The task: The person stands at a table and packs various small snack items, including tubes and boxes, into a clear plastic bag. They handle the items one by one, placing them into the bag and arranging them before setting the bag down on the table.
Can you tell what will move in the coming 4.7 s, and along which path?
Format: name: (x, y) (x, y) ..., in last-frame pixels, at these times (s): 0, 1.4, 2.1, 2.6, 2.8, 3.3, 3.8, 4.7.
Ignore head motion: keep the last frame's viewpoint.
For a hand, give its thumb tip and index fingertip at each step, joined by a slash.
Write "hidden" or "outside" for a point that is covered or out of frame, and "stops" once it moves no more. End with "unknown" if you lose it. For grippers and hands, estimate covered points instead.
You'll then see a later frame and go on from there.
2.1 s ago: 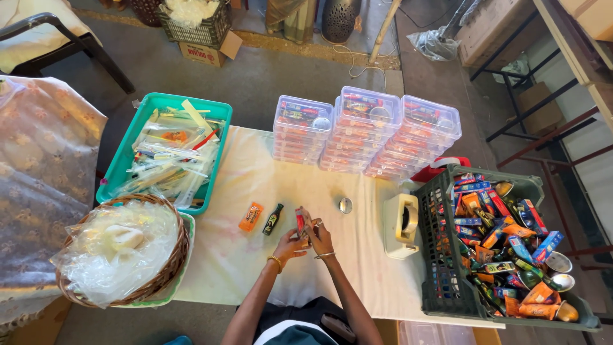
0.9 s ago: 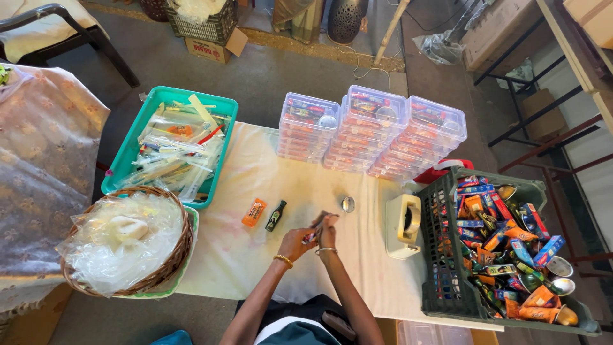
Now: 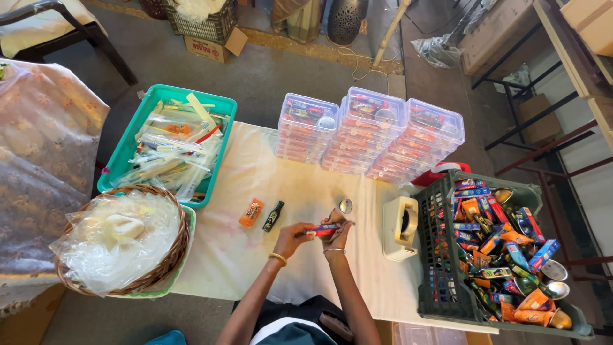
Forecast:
small red and blue toothpaste box: (323, 230) (308, 229) (308, 234) (313, 235) (311, 232) (309, 234) (310, 235) (305, 231)
brown wiping cloth: (332, 222) (322, 220) (323, 218) (336, 224) (325, 220) (327, 218) (333, 221) (315, 223)
left hand: (314, 236)/(314, 225) (310, 230)/(308, 232) (310, 235)/(306, 241) (306, 234)/(303, 246) (307, 232)/(304, 242) (308, 241)/(306, 241) (303, 243)/(300, 244) (295, 224)/(292, 234)
right hand: (351, 218)/(333, 214) (324, 216)/(316, 218) (327, 214)/(316, 216) (336, 216)/(331, 214) (324, 217)/(318, 218) (332, 213)/(320, 216) (334, 213)/(329, 212) (320, 219)/(318, 226)

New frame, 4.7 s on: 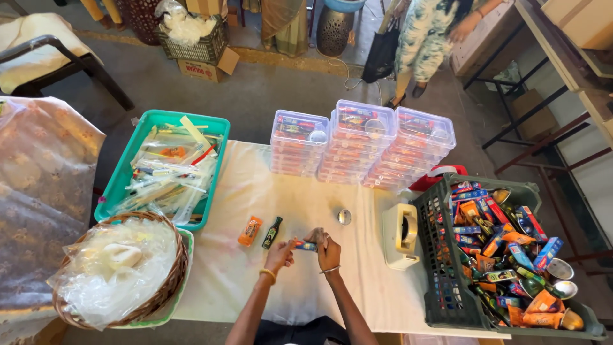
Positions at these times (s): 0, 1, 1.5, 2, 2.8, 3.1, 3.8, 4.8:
small red and blue toothpaste box: (306, 245) (291, 244) (295, 243) (296, 244) (298, 244) (293, 244) (292, 243) (300, 244)
brown wiping cloth: (315, 237) (291, 236) (299, 233) (291, 245) (303, 250) (306, 250) stops
left hand: (295, 239)/(294, 249) (295, 241)/(298, 244) (295, 238)/(295, 247) (285, 230)/(282, 230) (304, 245)/(299, 238) (293, 239)/(287, 234) (288, 238)/(284, 234) (299, 244)/(300, 238)
right hand: (319, 233)/(318, 239) (299, 241)/(297, 228) (302, 240)/(300, 229) (287, 250)/(291, 240) (291, 258)/(303, 247) (296, 255)/(306, 248) (301, 253)/(310, 247) (303, 247)/(309, 243)

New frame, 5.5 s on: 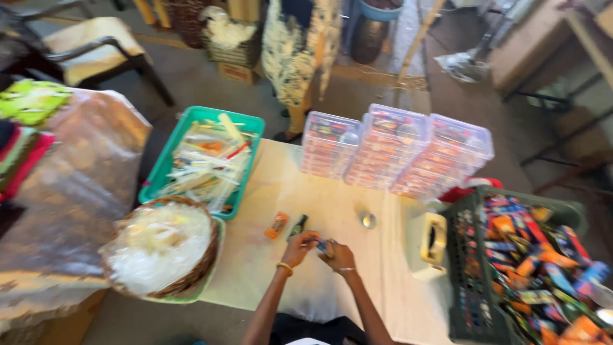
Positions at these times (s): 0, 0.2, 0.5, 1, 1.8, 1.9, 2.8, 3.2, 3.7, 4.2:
small red and blue toothpaste box: (318, 244) (319, 244) (322, 243) (324, 244) (327, 243) (329, 242) (339, 236) (343, 228) (341, 249) (343, 241)
brown wiping cloth: (328, 250) (328, 248) (331, 249) (342, 239) (344, 238) (346, 238) (336, 244) (349, 236) stops
left hand: (317, 242)/(319, 234) (321, 241)/(320, 238) (317, 237)/(317, 231) (317, 234)/(313, 248) (319, 238)/(317, 246) (320, 238)/(320, 242) (332, 250)/(330, 242) (340, 246)/(337, 244) (338, 261)/(332, 267) (341, 252)/(337, 243)
right hand: (317, 255)/(325, 243) (319, 250)/(326, 242) (322, 253)/(332, 245) (333, 233)/(338, 237) (340, 227)/(340, 238) (344, 226)/(340, 237) (348, 228)/(340, 226) (371, 227)/(348, 218) (352, 224)/(354, 227) (351, 225)/(350, 228)

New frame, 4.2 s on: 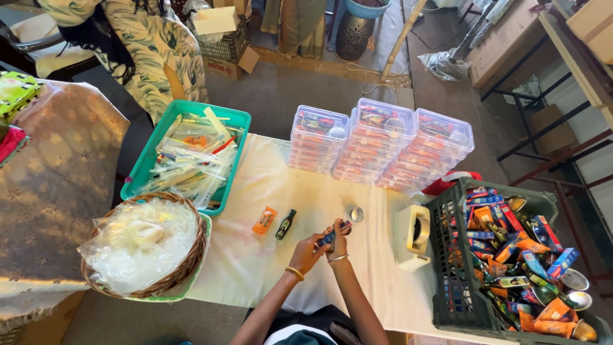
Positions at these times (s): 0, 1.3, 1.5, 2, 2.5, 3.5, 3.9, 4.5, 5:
small red and blue toothpaste box: (330, 236) (326, 243) (329, 235) (323, 241) (319, 246) (321, 241) (317, 248) (324, 227) (302, 237)
brown wiping cloth: (339, 231) (351, 239) (334, 233) (338, 236) (340, 234) (336, 234) (333, 233) (321, 237) (313, 240)
left hand: (329, 246)/(325, 238) (315, 242)/(316, 241) (323, 246)/(319, 241) (312, 240)/(313, 249) (304, 240)/(307, 256) (316, 242)/(315, 254) (315, 244)/(317, 256) (313, 244)/(308, 246) (307, 232)/(306, 227)
right hand: (338, 219)/(337, 223) (354, 224)/(354, 226) (333, 222)/(333, 223) (335, 225)/(332, 229) (334, 226)/(333, 227) (335, 224)/(328, 232) (331, 226)/(326, 231) (315, 228)/(316, 227) (306, 244)/(315, 235)

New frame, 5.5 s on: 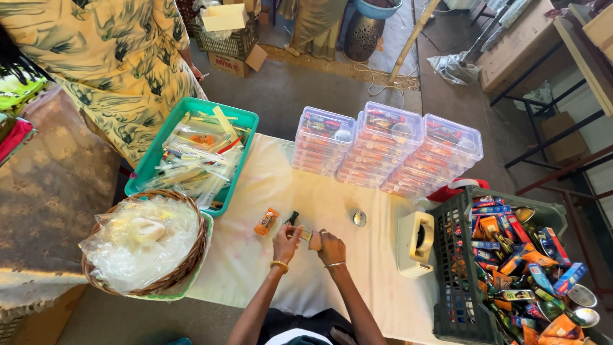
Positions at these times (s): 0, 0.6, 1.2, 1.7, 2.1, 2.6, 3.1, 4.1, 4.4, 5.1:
small red and blue toothpaste box: (304, 235) (316, 242) (332, 238) (332, 247) (324, 248) (305, 245) (304, 247) (259, 219) stops
brown wiping cloth: (315, 241) (329, 241) (351, 237) (342, 240) (337, 236) (314, 248) (313, 249) (355, 224) (318, 243) (319, 235)
left hand: (302, 226)/(298, 231) (308, 230)/(305, 230) (321, 242)/(316, 236) (325, 252)/(322, 251) (318, 249)/(315, 248) (308, 241)/(307, 236) (308, 244)/(299, 227) (265, 234)/(258, 227) (304, 251)/(300, 243) (317, 242)/(321, 236)
right hand: (319, 242)/(321, 233) (325, 237)/(325, 238) (369, 229)/(354, 222) (338, 228)/(340, 226) (330, 228)/(331, 227) (304, 251)/(317, 240) (301, 257)/(312, 252) (348, 228)/(361, 213) (322, 245)/(322, 230) (323, 234)/(319, 223)

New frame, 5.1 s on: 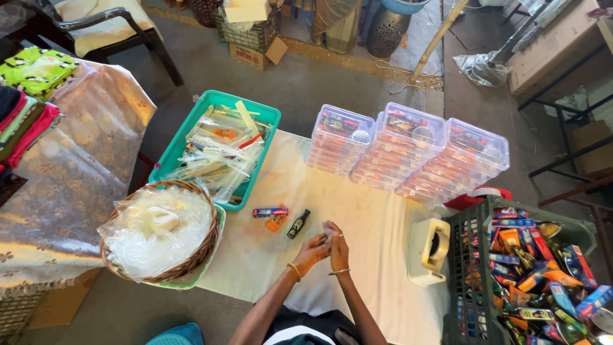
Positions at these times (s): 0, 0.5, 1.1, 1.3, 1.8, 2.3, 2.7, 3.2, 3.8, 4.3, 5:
brown wiping cloth: (329, 234) (327, 235) (338, 224) (334, 227) (337, 225) (333, 230) (330, 236) (318, 236) (333, 230) (335, 241) (326, 232)
small shiny metal bowl: hidden hidden (338, 233) (338, 235) (338, 241) hidden hidden hidden (335, 239) (327, 237) (322, 240)
left hand: (326, 241)/(330, 234) (332, 243)/(327, 254) (342, 242)/(338, 229) (336, 235)/(334, 241) (338, 251)/(338, 233) (334, 234)/(333, 252) (333, 236)/(330, 253) (324, 235)/(326, 245) (334, 251)/(335, 231) (333, 248)/(325, 222) (322, 230)/(329, 227)
right hand: (332, 233)/(329, 222) (329, 238)/(325, 226) (352, 225)/(341, 225) (348, 231)/(335, 225) (351, 228)/(338, 220) (337, 233)/(328, 225) (340, 234)/(330, 221) (326, 239)/(319, 224) (346, 227)/(332, 219) (342, 232)/(334, 227) (324, 234)/(326, 221)

